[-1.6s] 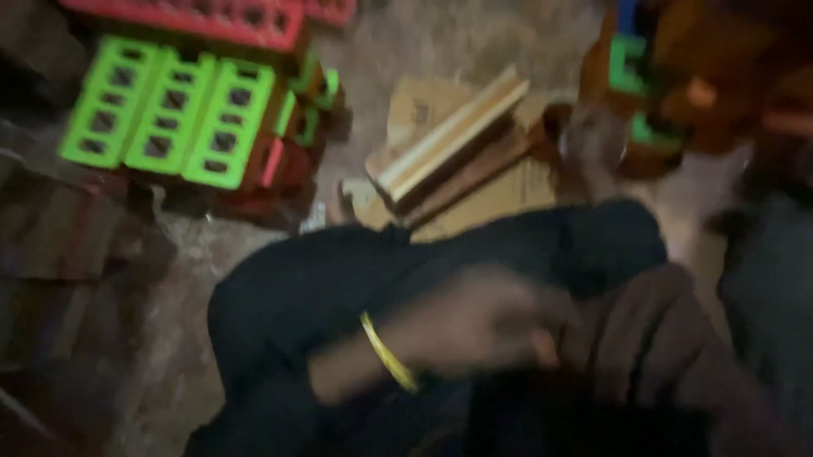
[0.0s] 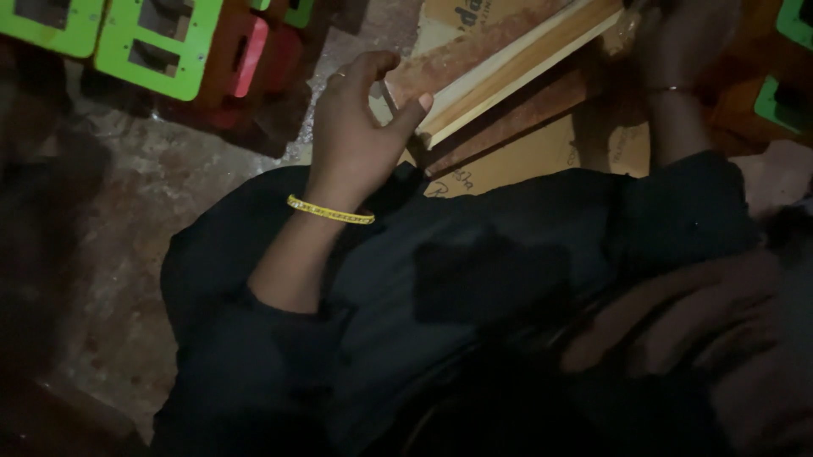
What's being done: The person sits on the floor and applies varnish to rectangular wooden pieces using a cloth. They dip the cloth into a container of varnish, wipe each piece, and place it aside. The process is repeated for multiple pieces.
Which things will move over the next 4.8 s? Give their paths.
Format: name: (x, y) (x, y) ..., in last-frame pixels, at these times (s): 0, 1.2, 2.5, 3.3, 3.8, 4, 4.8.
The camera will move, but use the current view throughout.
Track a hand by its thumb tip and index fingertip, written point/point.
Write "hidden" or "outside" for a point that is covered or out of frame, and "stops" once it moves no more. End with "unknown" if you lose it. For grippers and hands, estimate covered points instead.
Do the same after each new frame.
wooden box with red slotted face: (521, 70) (519, 63) (517, 55) (524, 54) (524, 60) (522, 64) (538, 59)
dark varnish-soaked cloth: hidden (443, 116) (418, 109) (420, 117) (420, 121) (418, 131) (593, 49)
left hand: (426, 101)/(393, 59) (384, 64)/(350, 29) (398, 70)/(365, 32) (403, 84)/(371, 44) (402, 79)/(373, 48) (410, 103)/(383, 73) (437, 150)/(420, 60)

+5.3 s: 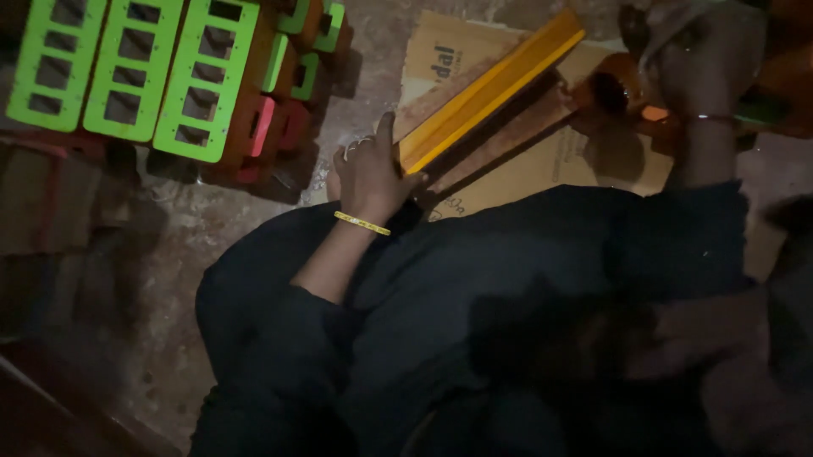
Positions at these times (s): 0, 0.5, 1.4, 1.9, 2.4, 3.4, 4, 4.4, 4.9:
wooden box with red slotted face: (492, 99) (466, 101) (477, 102) (486, 91) (519, 53) (555, 6) (484, 107) (467, 99) (439, 122)
dark varnish-soaked cloth: (635, 28) (649, 34) (569, 83) (561, 67) (679, 14) (717, 1) (418, 145) (369, 121) (526, 51)
left hand: (423, 179)/(388, 114) (502, 103)/(497, 37) (483, 115)/(451, 53) (479, 123)/(455, 66) (474, 101)/(440, 50) outside (417, 174)/(329, 104) (401, 187)/(302, 113) (392, 192)/(289, 113)
right hand: (660, 35)/(670, 27) (677, 40)/(681, 39) (630, 122)/(647, 94) (606, 137)/(628, 111) (658, 105)/(664, 80) (749, 26)/(761, 14) (476, 188)/(474, 179) (412, 175)/(400, 131) (546, 79)/(544, 76)

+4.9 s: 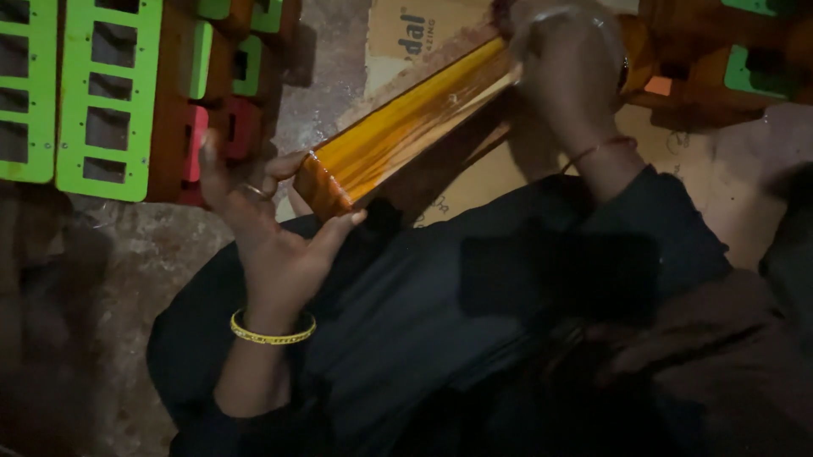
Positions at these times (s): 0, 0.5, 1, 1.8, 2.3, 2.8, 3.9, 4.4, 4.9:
wooden box with red slotted face: (409, 133) (424, 123) (434, 111) (441, 95) (416, 92) (462, 76) (472, 116) (500, 138) (144, 123)
dark varnish-soaked cloth: (508, 18) (546, 22) (326, 169) (549, 6) (547, 24) (608, 29) (593, 38) (568, 33) (556, 31)
left hand: (361, 213)/(215, 147) (354, 205)/(224, 142) (357, 195)/(229, 127) (356, 178)/(299, 87) (490, 51)/(466, 17) (453, 115)/(411, 44) (411, 160)/(386, 98) (443, 177)/(414, 112) (240, 181)/(222, 135)
right hand: (532, 52)/(531, 48) (568, 36)/(576, 29) (377, 242)/(361, 221) (580, 6)/outside (585, 25)/(584, 21) (670, 128)/(679, 101) (658, 108)/(677, 73) (591, 38)/(590, 39) (587, 43)/(580, 55)

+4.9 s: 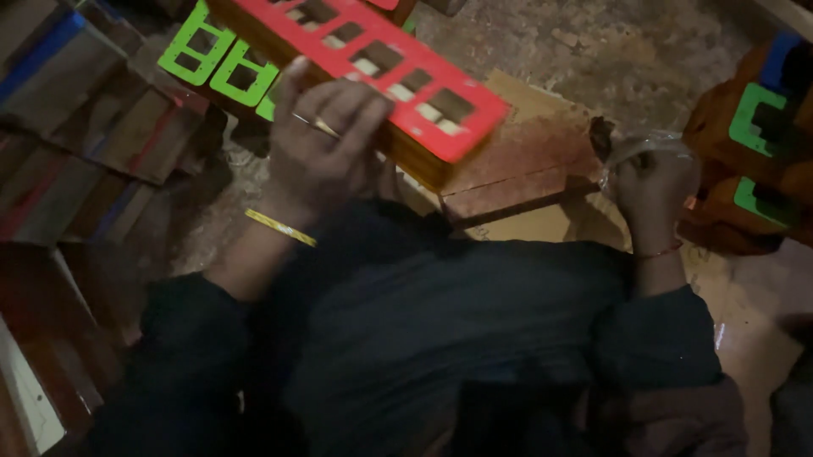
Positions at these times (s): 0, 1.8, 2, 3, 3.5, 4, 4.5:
wooden box with red slotted face: (356, 70) (289, 25) stops
wooden box with green slotted face: hidden hidden outside (513, 149) (514, 150) (493, 150) (497, 147)
dark varnish-soaked cloth: (602, 137) (547, 180) (573, 154) (660, 171) hidden hidden hidden
left hand: (376, 127)/(385, 93) (501, 19)/outside (539, 21)/outside (455, 220)/(440, 168) (457, 206)/(442, 149) (462, 146)/(441, 111) (442, 204)/(426, 141)
right hand: (624, 151)/(617, 158) (574, 200)/(575, 192) (598, 171)/(600, 157) (679, 159)/(680, 161) (655, 164)/(669, 152) (690, 165)/(700, 165) (654, 168)/(648, 170)

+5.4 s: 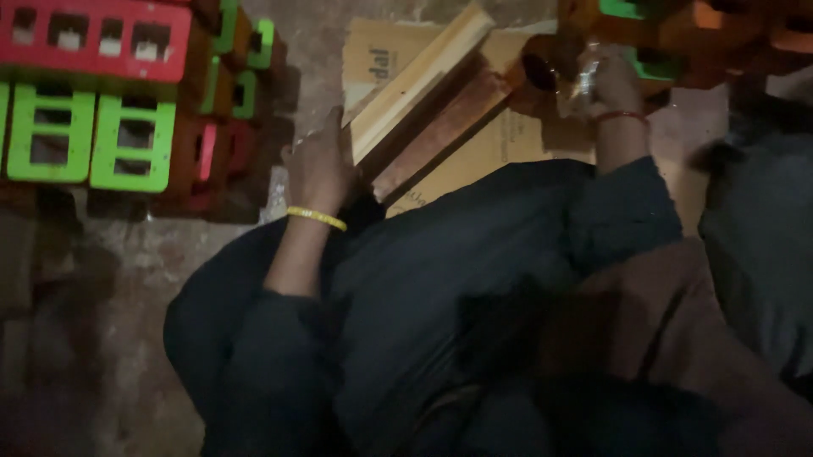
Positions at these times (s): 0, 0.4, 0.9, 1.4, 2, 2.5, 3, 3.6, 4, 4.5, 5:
wooden box with green slotted face: (417, 95) (415, 92) (405, 91) (410, 90) (398, 100) (410, 81) (419, 84) (396, 102) (425, 14) (416, 104) (415, 103)
dark varnish-soaked cloth: (567, 74) (513, 24) (503, 28) (357, 149) (364, 124) (369, 104) (510, 14) (519, 49) (576, 7) (480, 57) (485, 36)
left hand: (356, 170)/(337, 107) (335, 111)/(307, 80) (345, 104)/(308, 74) (340, 112)/(304, 87) (348, 104)/(315, 78) (342, 107)/(309, 85) (355, 116)/(327, 92) (436, 80)/(413, 22) (419, 59)/outside (413, 136)/(364, 73) (401, 147)/(344, 82)
right hand: (583, 33)/(575, 27) (538, 14)/(539, 10) (535, 34)/(534, 29) (393, 170)/(382, 156) (497, 28)/(500, 30) (392, 125)/(384, 111) (529, 3)/outside (569, 63)/(553, 67) (615, 9)/(615, 15) (532, 113)/(519, 75) (543, 83)/(537, 68)

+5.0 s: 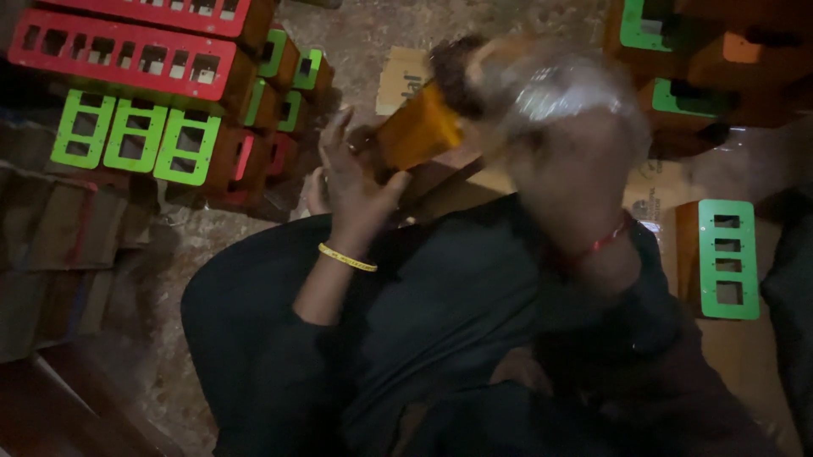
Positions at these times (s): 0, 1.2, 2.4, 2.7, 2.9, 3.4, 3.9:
wooden box with green slotted face: (417, 131) (385, 136) (340, 43) (369, 152) (415, 125) (407, 122) (387, 124)
dark varnish-soaked cloth: (457, 74) (457, 85) (534, 58) (399, 113) (313, 165) (320, 171) hidden
left hand: (404, 170)/(346, 109) (365, 184)/(295, 127) (358, 70)/outside (356, 193)/(268, 141) (353, 207)/(278, 161) (358, 213)/(275, 160) (354, 201)/(267, 151)
right hand: (518, 120)/(510, 105) (491, 108)/(493, 98) (578, 58)/(566, 67) (437, 123)/(434, 118) (375, 200)/(352, 176) (395, 197)/(381, 173) (562, 56)/(566, 65)

